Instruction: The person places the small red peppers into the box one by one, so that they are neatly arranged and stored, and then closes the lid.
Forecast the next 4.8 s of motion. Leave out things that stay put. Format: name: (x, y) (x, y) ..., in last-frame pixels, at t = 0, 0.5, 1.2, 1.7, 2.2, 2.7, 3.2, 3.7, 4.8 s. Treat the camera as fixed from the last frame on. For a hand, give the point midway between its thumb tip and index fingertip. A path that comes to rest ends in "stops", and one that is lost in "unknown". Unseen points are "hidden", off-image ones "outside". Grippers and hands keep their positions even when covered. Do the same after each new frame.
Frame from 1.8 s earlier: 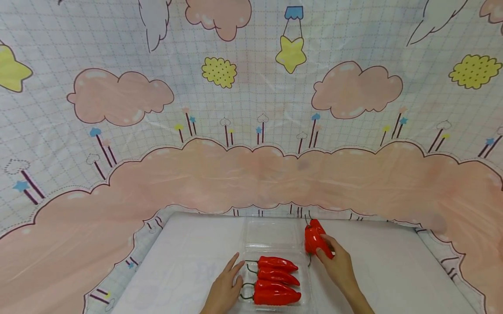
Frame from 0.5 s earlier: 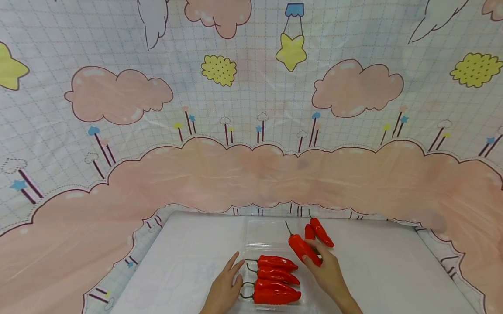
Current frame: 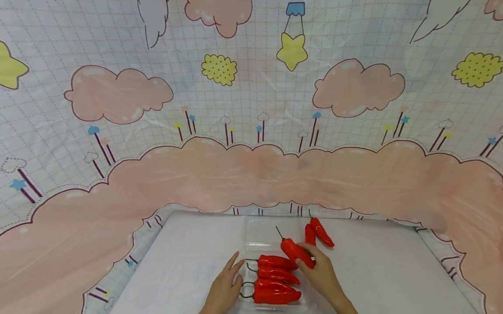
red pepper: (296, 253) (290, 255) (282, 256) (277, 257) (275, 259) (276, 258) stops
right hand: (291, 251) (284, 255) (277, 256) (273, 257) (271, 258) (272, 255) (276, 247) (282, 242) (299, 234)

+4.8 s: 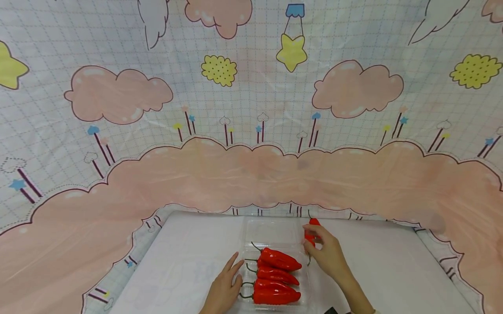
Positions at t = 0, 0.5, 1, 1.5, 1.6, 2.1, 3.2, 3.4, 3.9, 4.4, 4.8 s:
right hand: (298, 234) (302, 233) (306, 234) (310, 232) (310, 232) (314, 231) (318, 234) (318, 235) (319, 234) (322, 234) (324, 234)

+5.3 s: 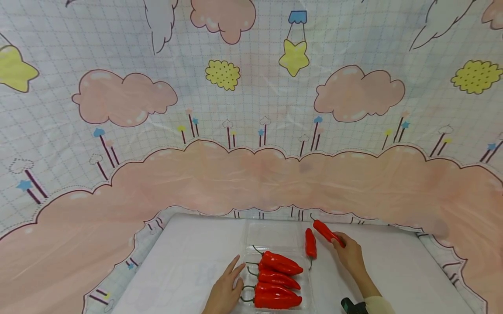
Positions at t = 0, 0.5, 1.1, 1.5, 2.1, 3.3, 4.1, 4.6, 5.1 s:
long red pepper: (326, 232) (327, 232) (325, 233) (324, 234) (319, 238) (307, 242) (298, 246) (294, 251) (289, 256)
right hand: (328, 237) (328, 235) (328, 237) (326, 238) (321, 241) (309, 245) (300, 250) (296, 253) (291, 258)

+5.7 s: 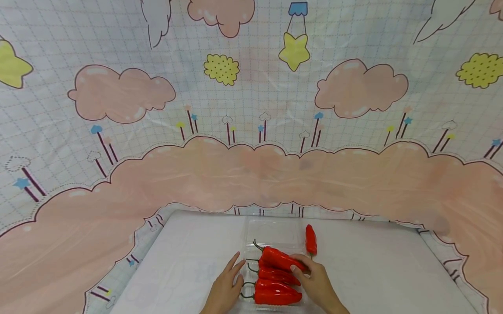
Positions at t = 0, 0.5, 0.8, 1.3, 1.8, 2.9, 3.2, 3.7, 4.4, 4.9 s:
long red pepper: (283, 260) (280, 262) (278, 265) (277, 268) (276, 271) stops
right hand: (283, 261) (279, 264) (277, 267) (275, 270) (275, 275) (281, 273) (284, 268) (291, 257) (301, 249) (306, 245)

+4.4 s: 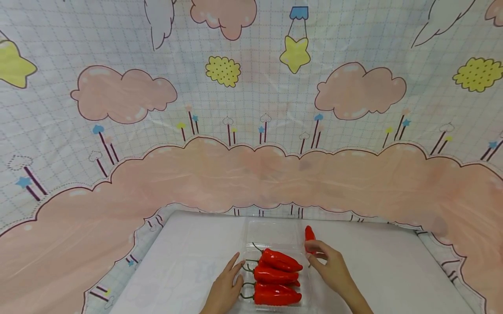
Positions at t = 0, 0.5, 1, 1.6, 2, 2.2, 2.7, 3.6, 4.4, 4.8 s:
right hand: (300, 249) (305, 246) (309, 241) (311, 236) (310, 236) (309, 236) (307, 236) (307, 242) (312, 245) (316, 245)

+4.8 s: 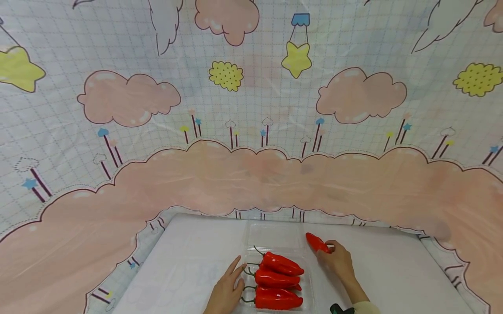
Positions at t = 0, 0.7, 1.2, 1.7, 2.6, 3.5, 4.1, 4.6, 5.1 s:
small red pepper: (317, 244) (319, 243) (319, 242) (322, 241) (320, 236) (317, 244) (313, 245) (307, 246) (303, 248)
right hand: (318, 249) (320, 243) (321, 240) (323, 238) (323, 235) (318, 232) (312, 232) (304, 232) (297, 235)

